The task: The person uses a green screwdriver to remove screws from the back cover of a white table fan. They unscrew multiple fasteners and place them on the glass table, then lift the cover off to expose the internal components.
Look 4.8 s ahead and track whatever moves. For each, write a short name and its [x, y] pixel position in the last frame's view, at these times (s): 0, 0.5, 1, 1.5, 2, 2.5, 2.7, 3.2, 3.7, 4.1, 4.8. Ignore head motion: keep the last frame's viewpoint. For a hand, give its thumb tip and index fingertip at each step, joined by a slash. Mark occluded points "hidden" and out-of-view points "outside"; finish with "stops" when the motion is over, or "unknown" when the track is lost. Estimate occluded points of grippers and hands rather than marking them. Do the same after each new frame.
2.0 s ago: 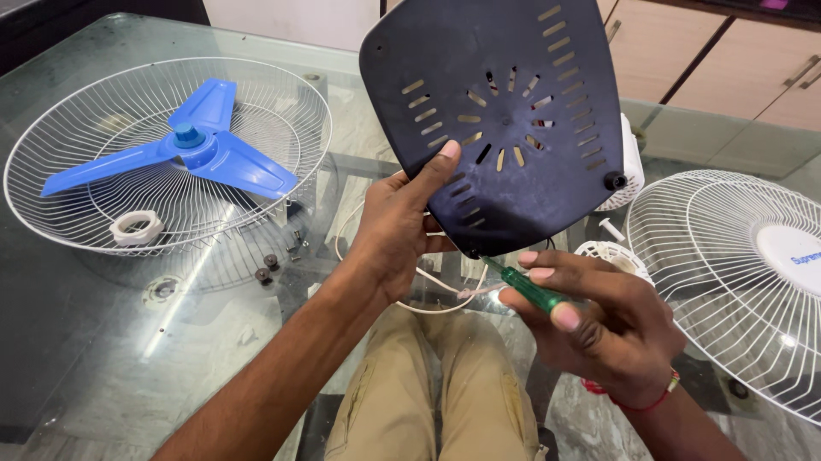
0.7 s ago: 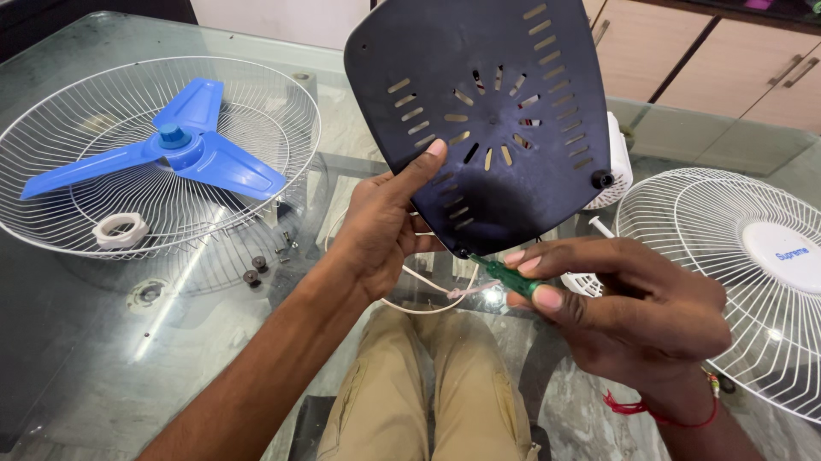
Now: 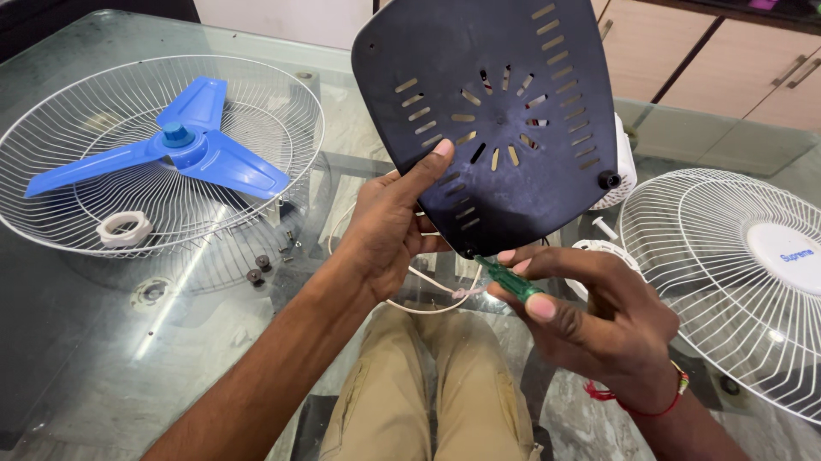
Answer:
green screwdriver: [512, 283] [512, 288] [509, 293] [513, 293] [507, 303] [506, 297] [510, 296] [505, 307] stops
right hand: [498, 304]/[510, 291] [515, 294]/[511, 292] [536, 319]/[524, 279] [509, 314]/[524, 299] [526, 331]/[510, 285] [488, 315]/[524, 312] [482, 309]/[525, 311] [493, 341]/[508, 331] [490, 338]/[504, 325] [476, 317]/[507, 337] [471, 320]/[514, 329]

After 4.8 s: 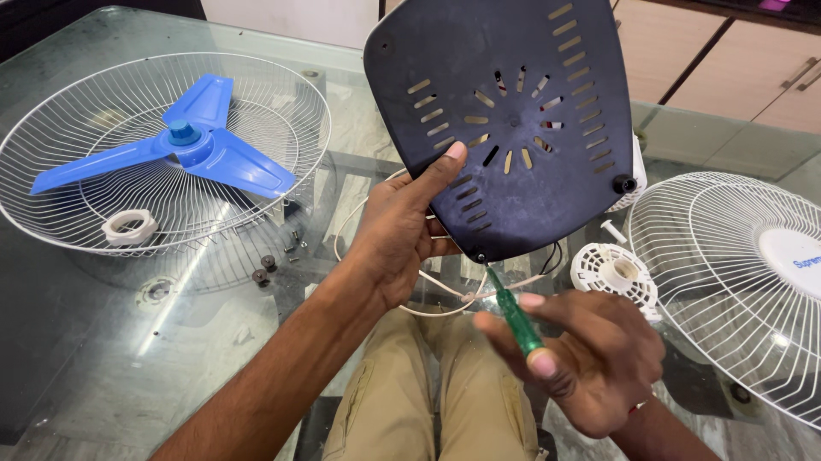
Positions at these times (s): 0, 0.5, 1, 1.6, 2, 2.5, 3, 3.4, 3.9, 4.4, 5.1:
green screwdriver: [514, 318] [522, 314] [520, 307] [519, 307] [524, 311] [526, 312] [524, 312] [521, 302] [525, 304] [530, 300] [535, 308]
right hand: [479, 325]/[526, 337] [517, 317]/[540, 333] [498, 311]/[546, 329] [486, 317]/[541, 327] [514, 324]/[536, 315] [512, 326]/[532, 326] [506, 321]/[529, 335] [490, 308]/[539, 320] [492, 314]/[535, 329] [496, 309]/[542, 310] [513, 316]/[543, 321]

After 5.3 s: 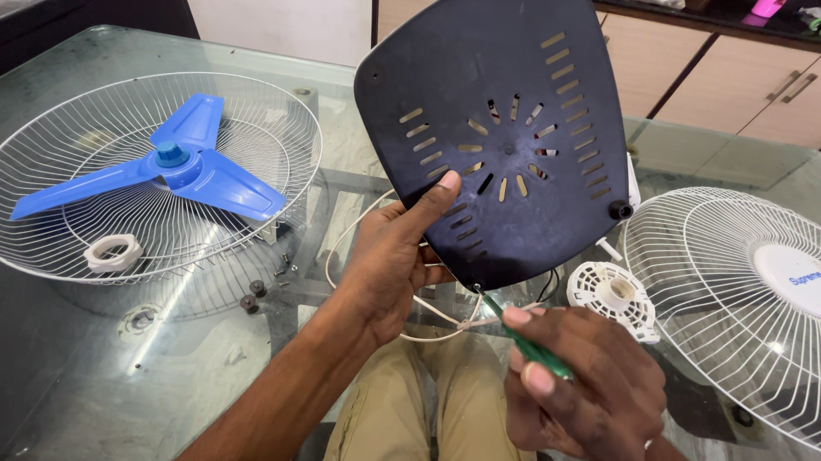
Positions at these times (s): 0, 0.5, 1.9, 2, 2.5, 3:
green screwdriver: [526, 343] [520, 350] [528, 333] [525, 335] [510, 325] [514, 317]
right hand: [507, 350]/[526, 349] [502, 363]/[549, 373] [481, 303]/[486, 289] [486, 303]/[484, 288] [496, 308]/[487, 291] [490, 305]/[490, 294]

